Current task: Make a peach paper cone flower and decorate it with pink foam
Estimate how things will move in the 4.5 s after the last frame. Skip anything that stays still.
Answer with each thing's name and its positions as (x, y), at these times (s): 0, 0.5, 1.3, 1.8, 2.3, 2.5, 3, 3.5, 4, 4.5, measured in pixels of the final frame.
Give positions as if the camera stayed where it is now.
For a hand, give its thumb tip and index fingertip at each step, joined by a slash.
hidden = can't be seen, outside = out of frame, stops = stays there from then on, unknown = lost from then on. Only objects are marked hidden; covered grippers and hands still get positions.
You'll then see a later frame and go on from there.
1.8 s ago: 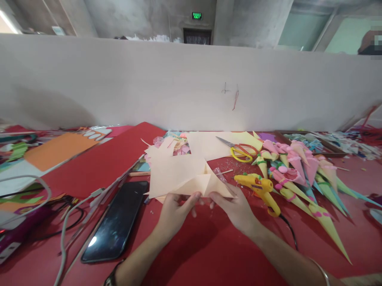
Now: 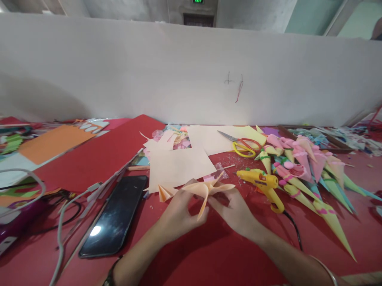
left hand: (205, 206)/(211, 198) (203, 193)/(204, 202) (204, 193)/(206, 208) (201, 189)/(191, 207) (206, 193)/(192, 212) (204, 192)/(189, 211) (200, 190)/(187, 211) (201, 190)/(190, 208) (206, 196)/(197, 207) (203, 193)/(198, 207)
right hand: (207, 197)/(200, 196) (207, 196)/(201, 197) (214, 184)/(213, 202) (208, 197)/(207, 200) (212, 190)/(218, 203) (213, 188)/(220, 202) (212, 188)/(215, 219) (208, 197)/(220, 222) (202, 204)/(204, 218) (211, 192)/(217, 213)

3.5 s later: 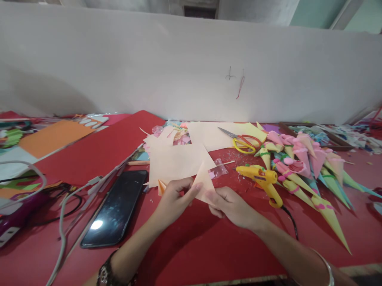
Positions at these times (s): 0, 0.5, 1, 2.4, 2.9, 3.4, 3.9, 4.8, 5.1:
folded peach paper triangle: (204, 184) (201, 189) (205, 185) (212, 184) (210, 185) (209, 186) (207, 186) (206, 185) (210, 189)
left hand: (200, 185)/(188, 201) (205, 191)/(196, 201) (202, 187)/(197, 201) (195, 191)/(193, 207) (194, 192)/(190, 202) (191, 194)/(190, 203) (200, 184)/(192, 202) (197, 186)/(186, 200) (203, 191)/(194, 206)
right hand: (206, 191)/(218, 216) (201, 198)/(202, 212) (209, 187)/(216, 207) (213, 181)/(221, 197) (211, 184)/(221, 200) (212, 183)/(224, 198) (204, 206)/(209, 169) (214, 196)/(206, 189) (210, 188)/(211, 191)

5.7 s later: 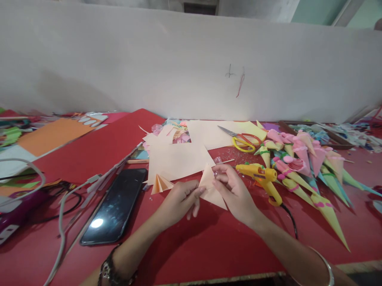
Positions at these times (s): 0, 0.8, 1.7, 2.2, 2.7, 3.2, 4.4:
folded peach paper triangle: (210, 187) (204, 188) (206, 184) (210, 189) (212, 198) (208, 184) (208, 179)
left hand: (205, 189)/(198, 204) (202, 184)/(200, 198) (207, 193)/(205, 210) (211, 198)/(206, 216) (213, 203)/(204, 223) (209, 190)/(202, 209) (204, 189)/(191, 215)
right hand: (214, 180)/(212, 173) (216, 191)/(203, 196) (206, 191)/(214, 190) (205, 193)/(211, 200) (209, 185)/(218, 200) (207, 185)/(210, 202) (209, 185)/(212, 204)

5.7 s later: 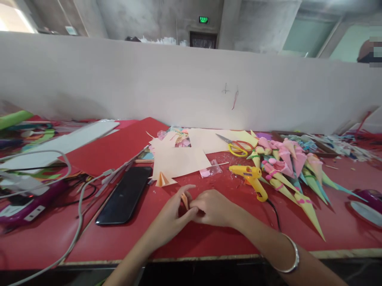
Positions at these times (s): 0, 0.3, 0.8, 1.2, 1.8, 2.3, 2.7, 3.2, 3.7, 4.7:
folded peach paper triangle: (185, 201) (179, 203) (182, 206) (183, 208) (181, 202) (182, 199) (180, 197) (146, 192) (161, 184) (163, 188)
thin wooden stick: (221, 164) (221, 164) (221, 164) (217, 163) (199, 137) (211, 99) (223, 144) (210, 175) (213, 191) (211, 192)
left hand: (194, 207)/(195, 192) (187, 205)/(183, 214) (188, 209)/(193, 201) (187, 211)/(194, 203) (184, 201)/(191, 204) (186, 196)/(191, 200) (182, 189)/(189, 193) (160, 190)/(160, 186) (161, 190)/(162, 193) (175, 192)/(173, 186)
right hand: (191, 216)/(196, 216) (209, 170)/(211, 173) (215, 160)/(215, 156) (217, 166)/(217, 165) (212, 143)/(211, 139) (234, 116)/(232, 116) (228, 155)/(223, 155) (225, 192)/(227, 197) (222, 202)/(224, 207) (219, 204)/(221, 210)

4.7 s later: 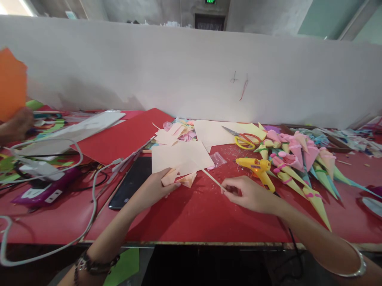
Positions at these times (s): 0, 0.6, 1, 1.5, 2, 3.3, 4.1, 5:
folded peach paper triangle: (170, 177) (175, 189) (176, 192) (182, 195) (188, 200) (204, 190) (206, 194) (202, 184)
thin wooden stick: (217, 183) (216, 183) (217, 184) (207, 202) (213, 198) (234, 192) (238, 193) (234, 172)
left hand: (181, 181)/(179, 175) (168, 202)/(175, 187) (176, 196)/(173, 199) (185, 198)/(181, 206) (187, 198)/(188, 212) (207, 192)/(202, 205) (202, 206)/(201, 220) (204, 191)/(196, 212)
right hand: (226, 193)/(227, 200) (225, 194)/(226, 200) (225, 194)/(227, 200) (226, 199)/(226, 205) (227, 198)/(218, 198) (205, 199)/(212, 202) (207, 202)/(205, 206) (234, 170)/(225, 173)

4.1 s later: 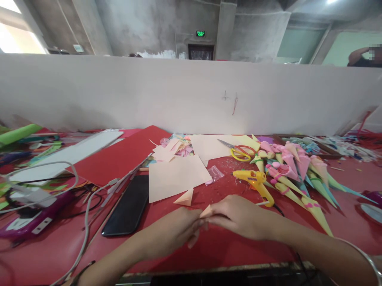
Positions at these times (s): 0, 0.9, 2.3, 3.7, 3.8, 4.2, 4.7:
folded peach paper triangle: (207, 212) (201, 201) (213, 203) (218, 206) (217, 205) (216, 202) (214, 204)
thin wooden stick: (239, 208) (232, 187) (239, 206) (243, 207) (242, 208) stops
left hand: (203, 225)/(203, 242) (203, 208)/(197, 232) (209, 207)/(206, 224) (202, 204)/(211, 206) (202, 205)/(210, 209) (204, 207)/(214, 209) (206, 206)/(213, 211)
right hand: (208, 220)/(206, 225) (232, 185)/(224, 189) (215, 214)/(217, 217) (221, 206)/(222, 216) (219, 207)/(220, 219) (214, 211)/(207, 209) (214, 212)/(212, 208)

